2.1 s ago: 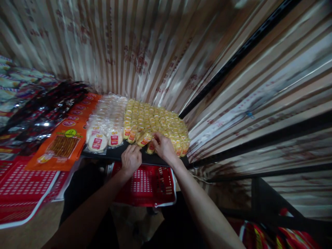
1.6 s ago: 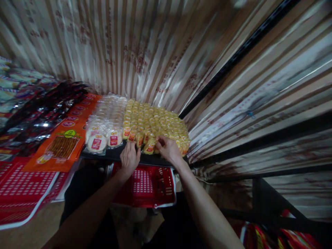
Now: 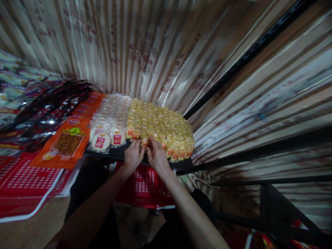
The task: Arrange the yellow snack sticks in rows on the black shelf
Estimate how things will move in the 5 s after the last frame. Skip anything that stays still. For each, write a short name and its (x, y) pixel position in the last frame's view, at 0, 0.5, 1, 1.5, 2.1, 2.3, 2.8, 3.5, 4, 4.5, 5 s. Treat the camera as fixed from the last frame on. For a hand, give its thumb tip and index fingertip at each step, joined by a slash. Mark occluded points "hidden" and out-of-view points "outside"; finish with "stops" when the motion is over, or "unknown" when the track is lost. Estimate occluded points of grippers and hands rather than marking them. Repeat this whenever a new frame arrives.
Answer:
yellow snack stick packet: (144, 143) (133, 137) (129, 134) (130, 137) (131, 135) stops
yellow snack stick packet: (170, 152) (170, 152) (170, 152) (170, 152) (174, 151) (172, 150) (179, 149) (138, 138) (138, 138) (138, 136) (138, 134)
left hand: (143, 146)/(142, 142) (131, 142)/(130, 137) (127, 140)/(128, 137) (128, 141)/(131, 138) (148, 153)/(152, 151) (148, 152)/(152, 150) (145, 151)/(150, 149) (130, 140)/(132, 132) (129, 139)/(131, 132) (134, 143)/(138, 138) (137, 144)/(142, 138)
right hand: (149, 148)/(148, 137) (139, 144)/(133, 139) (132, 146)/(127, 138) (164, 156)/(162, 149) (169, 153)/(175, 148) (168, 151)/(174, 146) (173, 147)/(177, 143) (135, 141)/(142, 136) (137, 140)/(142, 135) (141, 139)/(141, 136) (143, 139)/(140, 134)

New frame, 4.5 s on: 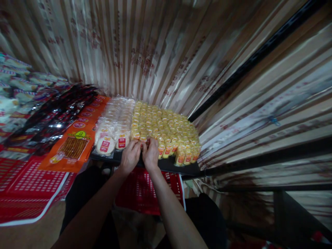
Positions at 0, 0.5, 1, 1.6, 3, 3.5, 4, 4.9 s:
yellow snack stick packet: (194, 156) (194, 156) (198, 158) (197, 157) (151, 143) stops
left hand: (139, 146)/(142, 142) (142, 148)/(146, 141) (143, 149)/(147, 144) (142, 149)/(146, 144) (147, 150)/(148, 143) (148, 150)/(147, 149) (150, 151)/(150, 151) (158, 157)/(159, 156)
right hand: (146, 142)/(146, 139) (148, 143)/(145, 137) (196, 164)/(200, 158) (196, 159)/(198, 156) (153, 153)/(151, 148) (158, 160)/(156, 152) (159, 161)/(158, 151) (177, 164)/(177, 154)

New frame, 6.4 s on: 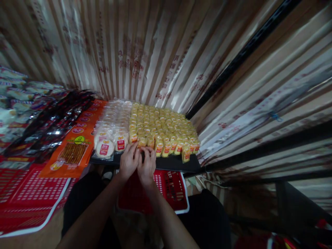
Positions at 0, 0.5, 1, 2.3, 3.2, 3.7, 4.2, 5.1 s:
yellow snack stick packet: (186, 154) (186, 154) (187, 152) (132, 148) (134, 145) (132, 145) (133, 144) (133, 138)
left hand: (137, 150)/(138, 143) (141, 149)/(139, 149) (142, 150)/(142, 152) (131, 147)/(130, 142) (133, 147)/(129, 145) (133, 147)/(129, 143) (134, 149)/(133, 143) (142, 151)/(134, 139)
right hand: (140, 153)/(140, 148) (178, 161)/(182, 154) (185, 158)/(191, 154) (139, 155)/(138, 149) (143, 156)/(141, 147) (143, 157)/(141, 148) (144, 158)/(141, 148) (149, 156)/(145, 148)

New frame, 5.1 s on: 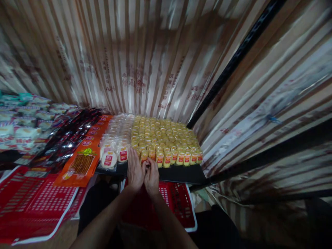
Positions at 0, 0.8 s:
right hand: (149, 166)/(146, 159) (132, 141)/(133, 133)

